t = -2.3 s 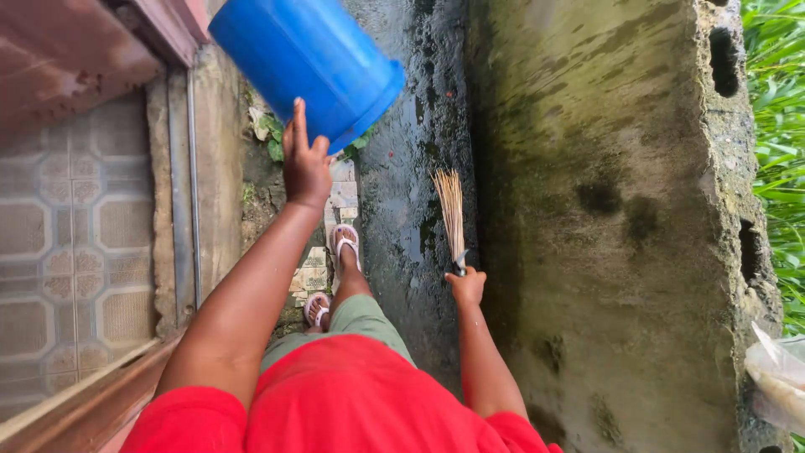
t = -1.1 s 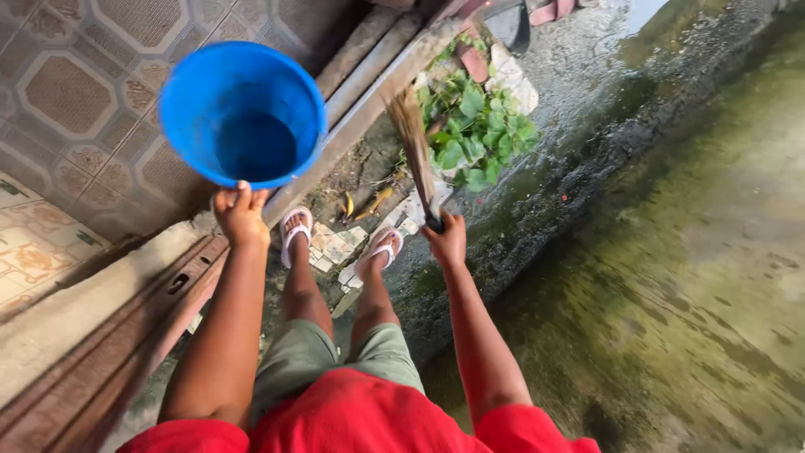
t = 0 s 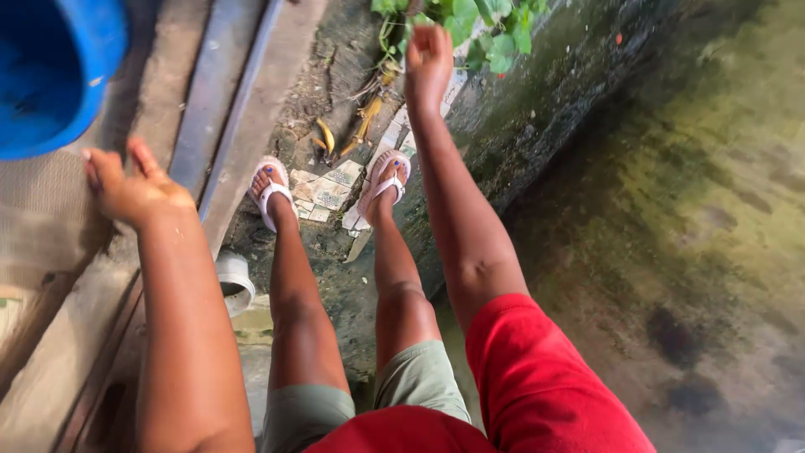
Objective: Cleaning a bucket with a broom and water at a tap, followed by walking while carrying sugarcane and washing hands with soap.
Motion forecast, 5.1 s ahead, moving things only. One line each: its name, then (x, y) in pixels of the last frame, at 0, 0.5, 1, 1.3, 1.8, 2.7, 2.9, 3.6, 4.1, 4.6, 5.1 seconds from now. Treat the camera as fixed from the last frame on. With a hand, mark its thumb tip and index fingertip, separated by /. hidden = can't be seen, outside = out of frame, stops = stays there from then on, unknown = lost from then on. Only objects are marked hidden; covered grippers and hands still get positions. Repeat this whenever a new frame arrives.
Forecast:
long brown and yellow plant stalk: (384, 81) (384, 81) (374, 56) (375, 71) (362, 100) (570, 183) (643, 181) (746, 115) (768, 40) outside outside
left hand: (84, 149)/(84, 149) (343, 87)/(344, 84) (343, 111)/(340, 104) (366, 111)/(349, 103) (333, 180)/(325, 161) (546, 253)/(591, 221) (671, 186)/(704, 173) outside outside outside outside
right hand: (405, 39)/(412, 35) (357, 135)/(373, 127) (354, 118)/(355, 115) (355, 139)/(351, 134) (422, 179)/(403, 174) (720, 217)/(685, 193) (773, 275)/(734, 249) outside/(781, 281) outside outside outside

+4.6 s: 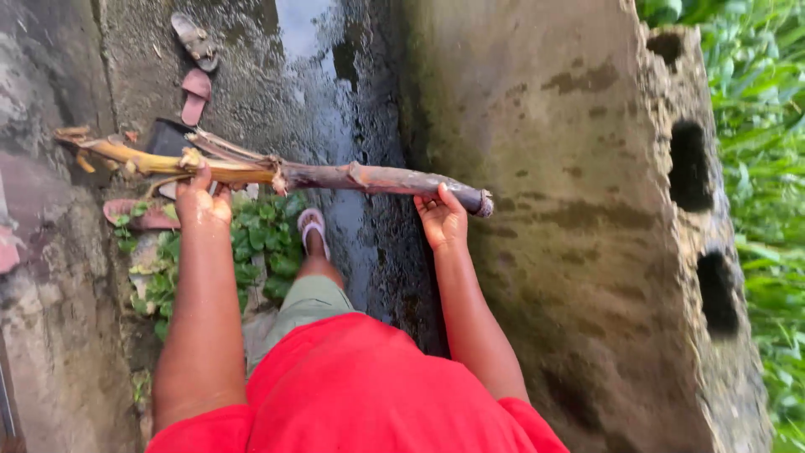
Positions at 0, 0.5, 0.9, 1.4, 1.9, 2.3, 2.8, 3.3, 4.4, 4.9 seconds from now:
long brown and yellow plant stalk: (282, 175) (272, 65) outside outside outside outside outside outside outside outside
left hand: (206, 164)/(190, 156) (201, 87)/(202, 87) outside outside outside outside outside outside outside outside
right hand: (447, 184)/(441, 180) (436, 48)/(428, 46) outside outside outside outside outside outside outside outside

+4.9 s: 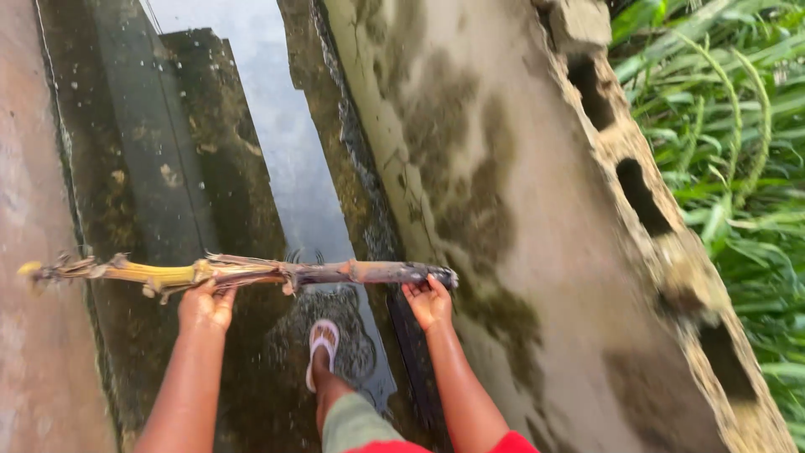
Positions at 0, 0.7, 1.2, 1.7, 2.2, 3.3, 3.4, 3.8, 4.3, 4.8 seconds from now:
long brown and yellow plant stalk: (264, 272) (228, 133) (171, 12) outside outside outside outside outside outside outside
left hand: (213, 275)/(206, 263) (158, 141)/(159, 136) (102, 29)/(106, 28) outside outside outside outside outside outside outside
right hand: (431, 276)/(423, 271) (416, 115)/(405, 114) outside outside outside outside outside outside outside outside

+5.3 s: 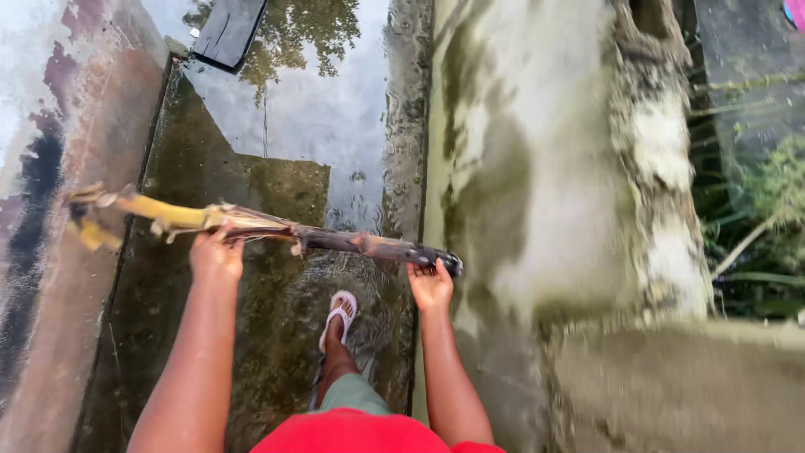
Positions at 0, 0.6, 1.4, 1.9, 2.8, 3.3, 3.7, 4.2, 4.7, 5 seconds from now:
long brown and yellow plant stalk: (277, 230) (281, 131) outside outside outside outside outside outside outside outside
left hand: (224, 223)/(213, 212) (233, 124)/(225, 118) outside outside outside outside outside outside outside outside
right hand: (439, 260)/(429, 254) (454, 165)/(444, 163) (444, 13)/(438, 16) outside outside outside outside outside outside outside

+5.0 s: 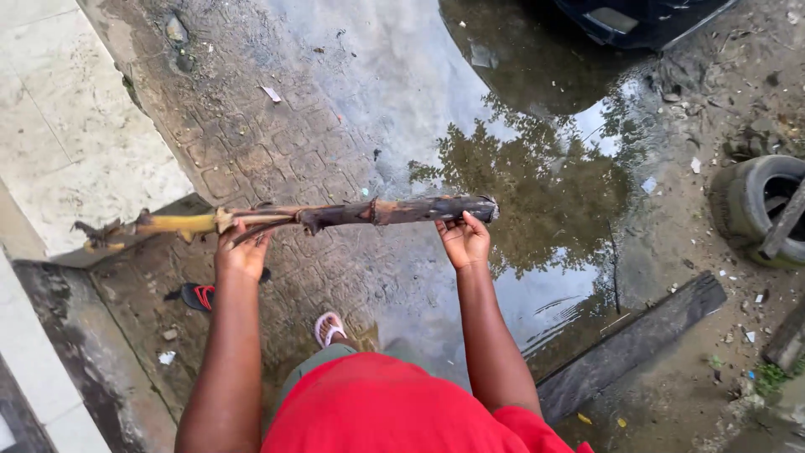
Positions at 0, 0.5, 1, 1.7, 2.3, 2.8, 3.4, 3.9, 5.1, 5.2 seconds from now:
long brown and yellow plant stalk: (302, 218) (277, 66) outside outside outside outside outside outside outside outside
left hand: (235, 218)/(238, 212) (229, 64)/(221, 61) outside outside outside outside outside outside outside outside
right hand: (467, 215)/(459, 202) (427, 78)/(427, 70) outside outside outside outside outside outside outside outside

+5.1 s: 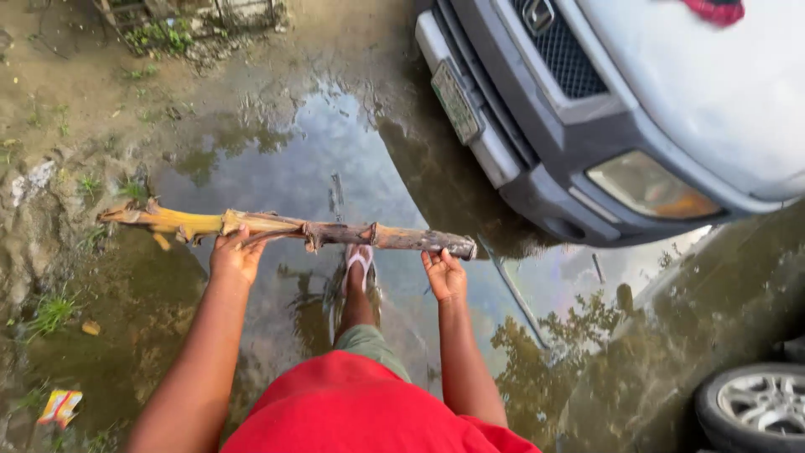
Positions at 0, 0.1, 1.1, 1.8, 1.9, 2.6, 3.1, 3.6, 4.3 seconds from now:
long brown and yellow plant stalk: (297, 229) (299, 211) outside outside outside outside outside outside outside
left hand: (244, 227)/(236, 219) (251, 211)/(242, 203) outside outside outside outside outside outside outside
right hand: (445, 250)/(447, 240) (445, 233)/(446, 224) (439, 24)/(442, 19) outside outside outside outside outside outside

